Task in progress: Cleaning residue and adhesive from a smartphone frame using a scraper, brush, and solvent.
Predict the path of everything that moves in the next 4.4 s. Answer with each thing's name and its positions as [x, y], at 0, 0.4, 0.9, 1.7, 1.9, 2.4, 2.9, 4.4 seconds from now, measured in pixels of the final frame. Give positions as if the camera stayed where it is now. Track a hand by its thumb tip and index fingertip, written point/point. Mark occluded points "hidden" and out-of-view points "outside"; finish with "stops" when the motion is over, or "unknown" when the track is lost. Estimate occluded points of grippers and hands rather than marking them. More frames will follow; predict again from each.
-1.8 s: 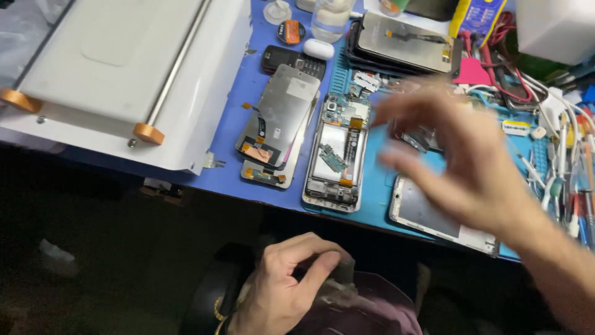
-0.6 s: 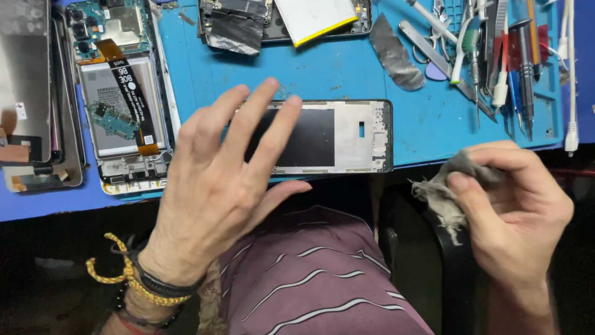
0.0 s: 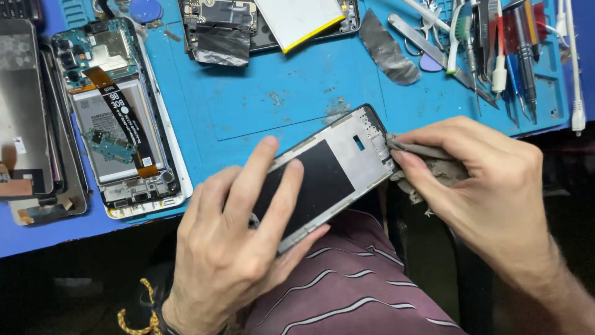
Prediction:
black and silver smartphone frame: [316, 179] [349, 224] [357, 234] [358, 238] [360, 237] [359, 234] [358, 234] [361, 239]
frayed grey cleaning cloth: [430, 169] [404, 160] [395, 170] [354, 164] [350, 163] [403, 169] [387, 160] [375, 178]
left hand: [319, 219]/[295, 166] [353, 266]/[360, 266] [375, 286]/[383, 275] [370, 284]/[380, 272] [373, 284]/[380, 271] [370, 274]/[373, 268] [366, 275]/[371, 265] [360, 277]/[372, 268]
right hand: [404, 162]/[404, 138] [396, 156]/[389, 141] [394, 165]/[382, 155] [358, 159]/[345, 149] [347, 157]/[338, 149] [399, 166]/[390, 152] [382, 159]/[380, 151] [374, 174]/[366, 165]

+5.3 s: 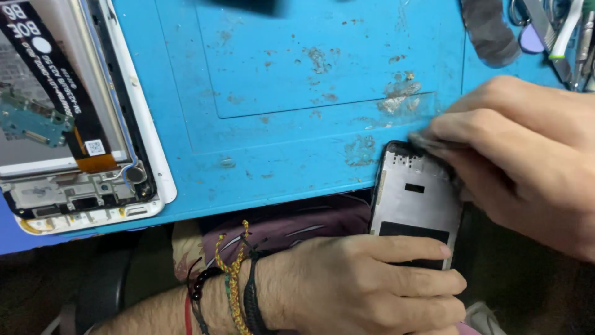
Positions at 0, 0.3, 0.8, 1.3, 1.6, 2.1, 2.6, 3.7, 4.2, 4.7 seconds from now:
frayed grey cleaning cloth: [439, 151] [430, 152] [441, 153] [451, 155] [451, 153] [433, 151] [456, 157] [462, 147] [411, 150] [469, 153]
left hand: [439, 322]/[459, 309] [437, 320]/[456, 310] [437, 317]/[460, 311] [435, 317]/[460, 313] [441, 320]/[464, 316] [442, 320]/[464, 312] [443, 327]/[462, 315] [442, 333]/[449, 317] [439, 333]/[452, 320] outside/[447, 327]
right hand: [442, 142]/[436, 132] [440, 145]/[436, 137] [465, 160]/[463, 148] [459, 159]/[456, 145] [461, 156]/[454, 143] [454, 153]/[457, 145] [442, 148]/[440, 141] [442, 142]/[433, 130] [418, 146]/[406, 138] [442, 146]/[435, 133]

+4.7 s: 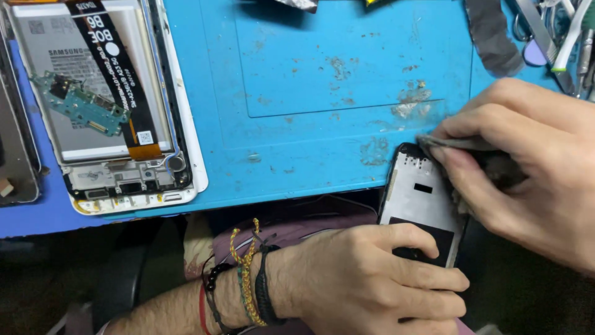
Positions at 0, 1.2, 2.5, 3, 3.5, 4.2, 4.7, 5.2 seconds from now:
black and silver smartphone frame: [418, 241] [418, 245] [346, 198] [373, 192] [367, 189] [369, 192] [364, 195] [370, 191]
frayed grey cleaning cloth: [470, 156] [454, 160] [479, 210] [511, 188] [494, 182] [418, 157] [463, 166] [379, 140]
left hand: [446, 330]/[453, 318] outside/[453, 322] [398, 245]/[419, 202] [437, 257]/[462, 234] [426, 246]/[448, 230] [427, 256]/[453, 236] [430, 257]/[449, 237] [424, 251]/[451, 230]
right hand: [445, 150]/[438, 138] [431, 149]/[428, 143] [462, 183]/[476, 175] [497, 170]/[494, 158] [486, 166]/[478, 161] [450, 152]/[436, 147] [457, 159]/[449, 151] [484, 154]/[476, 144]

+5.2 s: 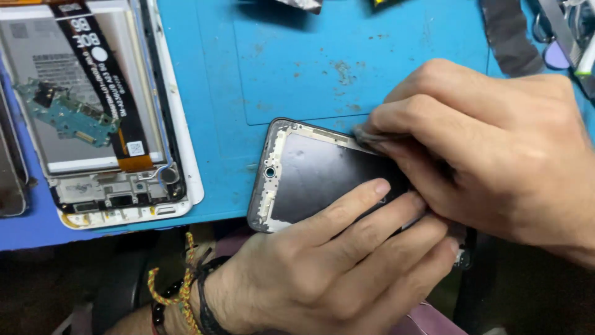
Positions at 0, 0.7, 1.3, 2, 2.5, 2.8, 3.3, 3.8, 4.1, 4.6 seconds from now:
black and silver smartphone frame: [364, 193] [357, 197] [358, 199] [347, 210] [351, 217] [348, 216] [344, 213] [342, 218] [337, 218] [353, 221]
frayed grey cleaning cloth: [374, 139] [468, 170] [450, 164] [350, 147] [380, 163] [347, 147] [348, 146] [345, 142] [319, 135] [359, 152]
left hand: [422, 257]/[450, 234] [417, 258]/[443, 242] [416, 264]/[444, 242] [402, 282]/[424, 234] [400, 272]/[415, 243] [395, 273]/[407, 247] [385, 269]/[397, 251] [390, 270]/[405, 250] [385, 268]/[399, 250] [398, 270]/[409, 252]
right hand: [482, 152]/[474, 142] [470, 169]/[460, 160] [452, 166]/[442, 153] [407, 153]/[397, 150] [377, 152]/[366, 143] [356, 138]/[341, 134] [363, 150]/[353, 141] [394, 159]/[386, 143] [380, 161]/[370, 146] [366, 157]/[347, 141]

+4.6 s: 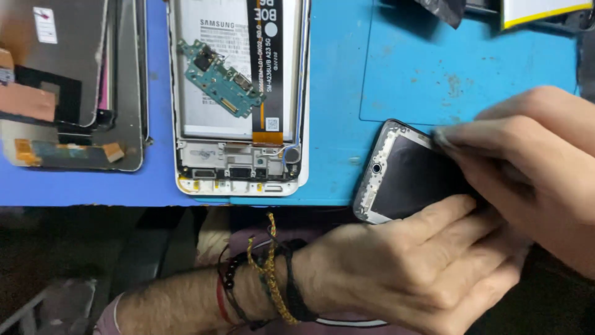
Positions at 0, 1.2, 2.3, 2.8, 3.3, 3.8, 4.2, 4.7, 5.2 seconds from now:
black and silver smartphone frame: [445, 201] [446, 193] [443, 189] [445, 186] [445, 202] [441, 209] [489, 259] [476, 267] [468, 260]
frayed grey cleaning cloth: [446, 140] [511, 169] [487, 163] [511, 167] [420, 123] [418, 119] [579, 201] [549, 219] [541, 214]
left hand: [497, 248]/[508, 232] [506, 256]/[530, 234] [504, 255]/[527, 234] [507, 253]/[527, 234] [502, 257]/[526, 233] [495, 266]/[523, 245] [514, 302]/[534, 282] [489, 272]/[502, 271] [492, 267]/[492, 269]
right hand: [449, 146]/[439, 127] [500, 177]/[498, 155] [503, 174]/[500, 157] [515, 162]/[510, 153] [429, 112]/[420, 106] [432, 111]/[431, 104] [552, 164]/[544, 173] [528, 192]/[537, 184] [510, 198]/[522, 195]

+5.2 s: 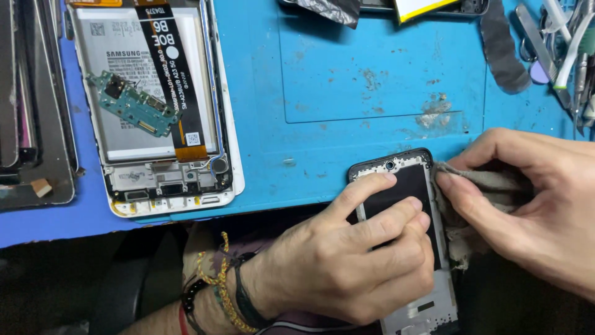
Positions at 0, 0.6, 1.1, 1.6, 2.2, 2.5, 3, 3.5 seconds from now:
black and silver smartphone frame: [403, 247] [401, 246] [400, 251] [395, 256] [392, 253] [387, 252] stops
frayed grey cleaning cloth: [474, 195] [472, 184] [474, 187] [419, 163] [394, 159] [383, 160] [410, 157] [388, 156]
left hand: [424, 250]/[424, 252] [425, 238]/[414, 264] [426, 254]/[405, 276] [418, 260]/[395, 287] [415, 260]/[402, 279] [411, 249]/[396, 273] [411, 251]/[396, 273] [410, 258]/[395, 276]
right hand: [447, 185]/[456, 181] [442, 176]/[457, 174] [446, 178]/[459, 175] [435, 151]/[417, 147] [412, 153]/[403, 149] [398, 154]/[388, 149] [413, 154]/[403, 149] [413, 153]/[409, 147]

